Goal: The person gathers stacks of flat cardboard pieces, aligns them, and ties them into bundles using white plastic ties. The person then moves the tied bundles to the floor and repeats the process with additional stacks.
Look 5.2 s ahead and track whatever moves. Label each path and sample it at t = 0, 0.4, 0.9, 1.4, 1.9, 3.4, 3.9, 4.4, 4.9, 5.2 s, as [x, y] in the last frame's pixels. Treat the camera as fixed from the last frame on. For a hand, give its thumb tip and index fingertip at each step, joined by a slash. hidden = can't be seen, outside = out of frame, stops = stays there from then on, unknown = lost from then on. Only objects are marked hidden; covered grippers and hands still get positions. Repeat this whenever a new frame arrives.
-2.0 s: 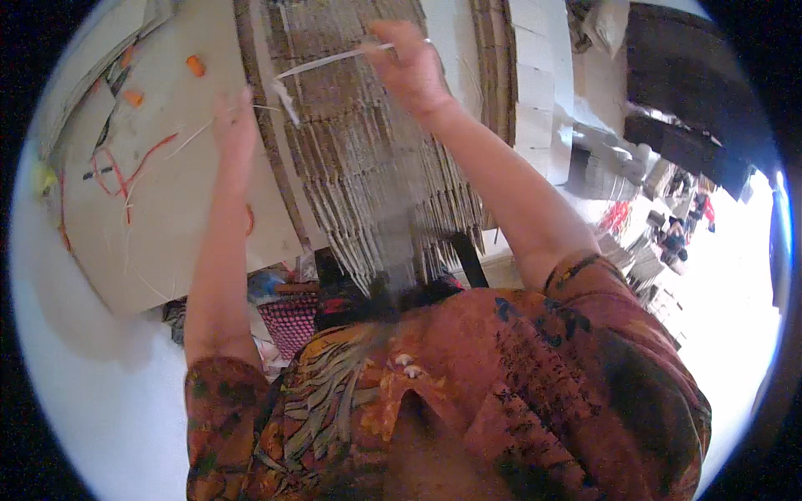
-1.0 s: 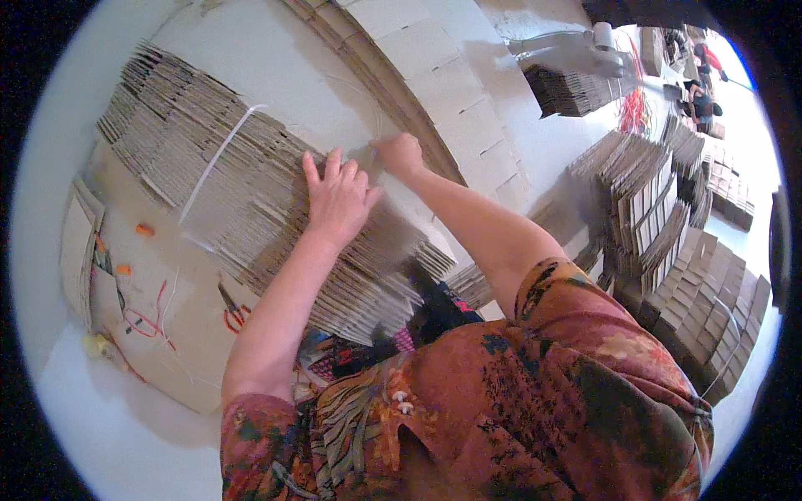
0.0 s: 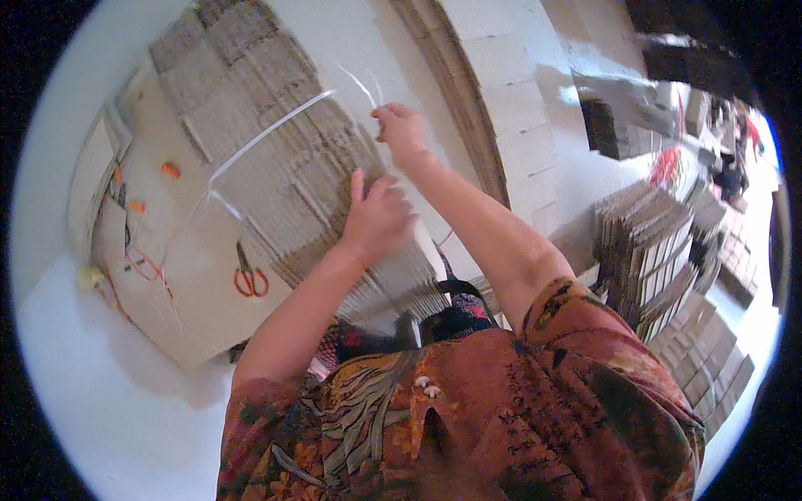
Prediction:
bundle of flat cardboard pieces: [294, 175] [278, 178] [294, 179] [319, 151] [311, 158] [332, 137] stops
white plastic tie: [370, 98] [266, 214] [339, 200] [326, 195] [337, 179] [322, 187] [325, 177] [341, 174] [335, 175] [344, 168]
left hand: [411, 220]/[402, 215] [419, 216]/[415, 190] [290, 277]/[274, 267] [274, 224]/[285, 214] [248, 193]/[240, 188] [242, 224]/[252, 213] [266, 217]/[272, 209] [267, 221]/[274, 219] [242, 185]/[250, 192] [255, 181]/[263, 182]
right hand: [379, 112]/[374, 118] [300, 219]/[296, 214] [304, 255]/[300, 253] [289, 244]/[279, 245] [270, 217]/[259, 220] [259, 223]/[267, 218] [259, 213]/[256, 215] [282, 209]/[283, 209] [248, 192]/[266, 219] [254, 200]/[276, 228]

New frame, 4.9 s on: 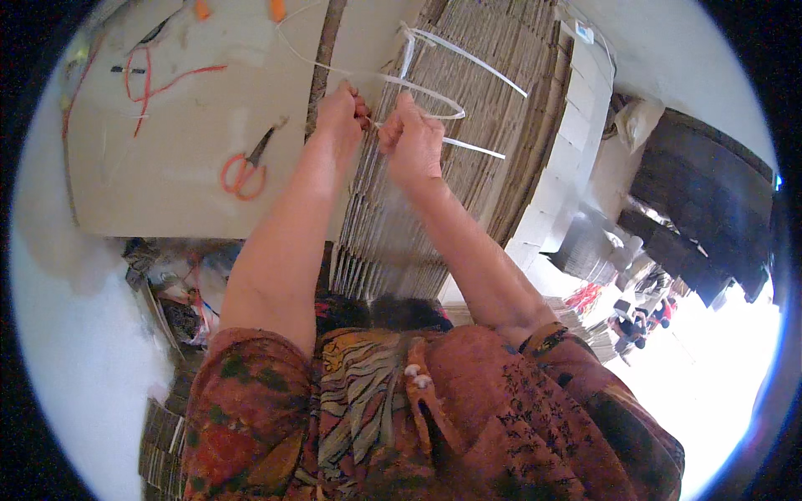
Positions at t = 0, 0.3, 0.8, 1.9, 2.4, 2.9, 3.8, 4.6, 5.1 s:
white plastic tie: [471, 147] [472, 147] [416, 137] [461, 145] [462, 146] [463, 147] [458, 148] [449, 147] [449, 147]
orange-handled scissors: [248, 169] [248, 169] [248, 169] [248, 169] [248, 169] [248, 169] [248, 169] [311, 184] [413, 222]
left hand: [348, 81]/[353, 93] [352, 89]/[360, 96] [386, 112]/[371, 122] [359, 94]/[369, 102] [370, 116]/[374, 118] [375, 129]/[375, 126] [362, 121]/[362, 115] [317, 199]/[319, 191] [361, 126]/[371, 92]
right hand: [406, 94]/[400, 128] [409, 105]/[406, 143] [384, 98]/[392, 97] [371, 127]/[375, 125] [382, 129]/[383, 122] [385, 133]/[388, 122] [388, 151]/[393, 150] [340, 203]/[339, 188] [410, 207]/[383, 212]

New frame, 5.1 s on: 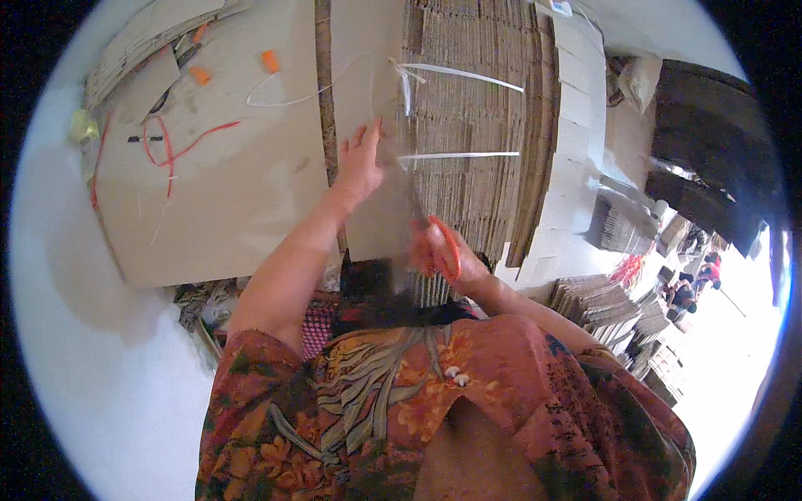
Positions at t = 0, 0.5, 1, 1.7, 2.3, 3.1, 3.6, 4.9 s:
bundle of flat cardboard pieces: [464, 119] [464, 119] [464, 119] [451, 123] [578, 135] [606, 394] [624, 423] [672, 321]
white plastic tie: [459, 155] [459, 155] [459, 155] [449, 156] [547, 233] [616, 335] [635, 373] [668, 323]
orange-handled scissors: [432, 238] [385, 169] [355, 141] hidden hidden [389, 150] stops
white plastic tie offcut: [294, 98] [285, 123] [143, 163] hidden hidden hidden hidden hidden
left hand: [377, 153]/[379, 121] [350, 172]/[349, 172] [117, 170]/[114, 150] [374, 100]/[373, 110] [436, 123]/[416, 96] [593, 419]/[628, 394] [617, 425]/[641, 413] [678, 312]/[688, 299]
right hand: [430, 223]/[410, 230] [377, 153]/[371, 175] [349, 143]/[352, 144] [509, 125]/[511, 137] [601, 234]/[591, 199] [540, 404]/[539, 378] [580, 435]/[581, 416] [657, 334]/[651, 331]

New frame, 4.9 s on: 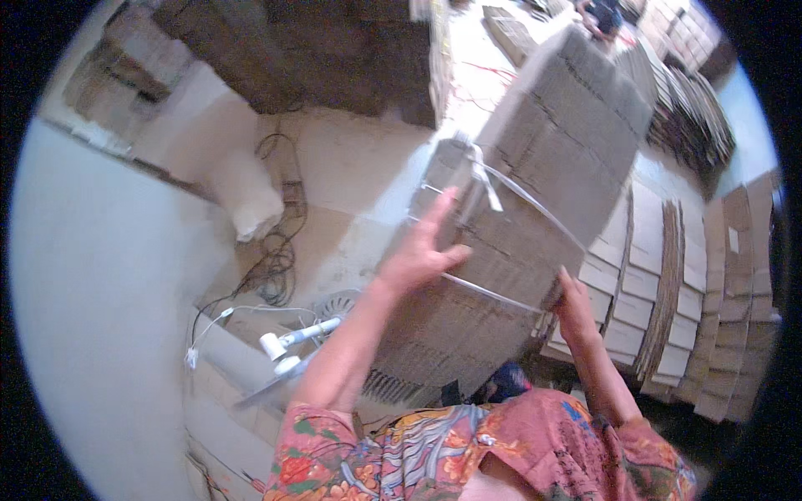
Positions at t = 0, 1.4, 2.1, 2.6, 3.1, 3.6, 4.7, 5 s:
bundle of flat cardboard pieces: [520, 238] [447, 202] [440, 213] [437, 207] [430, 201] [430, 201] [430, 201] hidden
white plastic tie: [495, 296] [437, 224] [430, 234] [431, 217] [426, 207] [426, 207] hidden hidden
left hand: [467, 254]/[453, 188] [411, 187]/[404, 195] [400, 184]/[403, 198] [395, 197]/[390, 209] [449, 218]/[435, 210] [437, 367]/[433, 368] [512, 465]/[516, 460] [494, 481]/[494, 477]
right hand: [562, 270]/[549, 282] [489, 216]/[482, 226] [479, 204]/[468, 205] [463, 227]/[447, 234] [489, 227]/[478, 243] [486, 250]/[493, 268] [399, 403]/[407, 391] [374, 431]/[378, 420]

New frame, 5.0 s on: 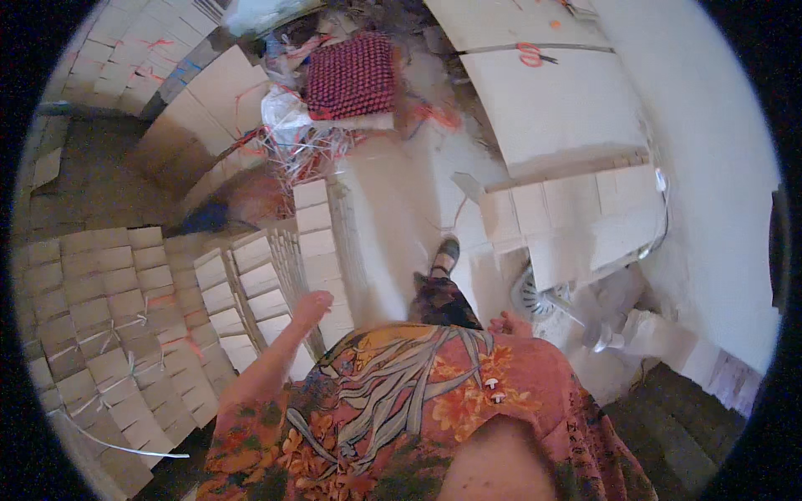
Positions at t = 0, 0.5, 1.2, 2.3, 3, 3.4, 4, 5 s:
pair of white plastic ties: hidden hidden hidden [339, 155] [355, 72] [349, 98] [336, 75] [462, 88]
left hand: [327, 301]/[328, 301] [308, 286]/[312, 289] [274, 162]/[271, 163] [313, 207]/[319, 209] [303, 119]/[311, 122] [312, 109]/[320, 113] [301, 33]/[308, 41] [379, 42]/[377, 46]
right hand: [502, 314]/[498, 312] [478, 198]/[476, 207] [369, 106]/[371, 118] [300, 71]/[297, 77] [326, 79]/[326, 90] [308, 81]/[304, 91] [306, 54]/[309, 62] [556, 39]/[553, 40]

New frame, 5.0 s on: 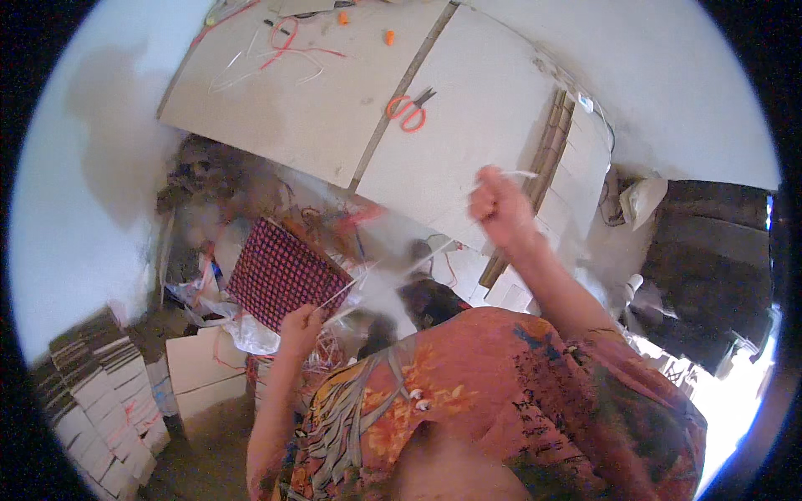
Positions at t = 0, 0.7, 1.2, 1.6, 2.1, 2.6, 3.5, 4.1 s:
orange-handled scissors: [409, 110] [409, 110] [406, 96] [369, 28] [370, 15] [370, 15] [370, 15] hidden
pair of white plastic ties: [407, 257] [437, 182] [433, 173] [419, 103] [405, 76] [508, 120] stops
left hand: [317, 315]/[318, 317] [341, 154]/[336, 153] [397, 111]/[385, 108] [352, 48]/[343, 50] [245, 57]/[241, 56] [266, 60]/[270, 41] [372, 129]/[370, 125] [462, 192]/[457, 189]
right hand: [488, 173]/[486, 180] [552, 188]/[547, 193] [516, 205]/[509, 210] [505, 175]/[496, 182] [538, 154]/[535, 155] [518, 157]/[517, 164] [416, 371]/[413, 368] [365, 362]/[363, 357]

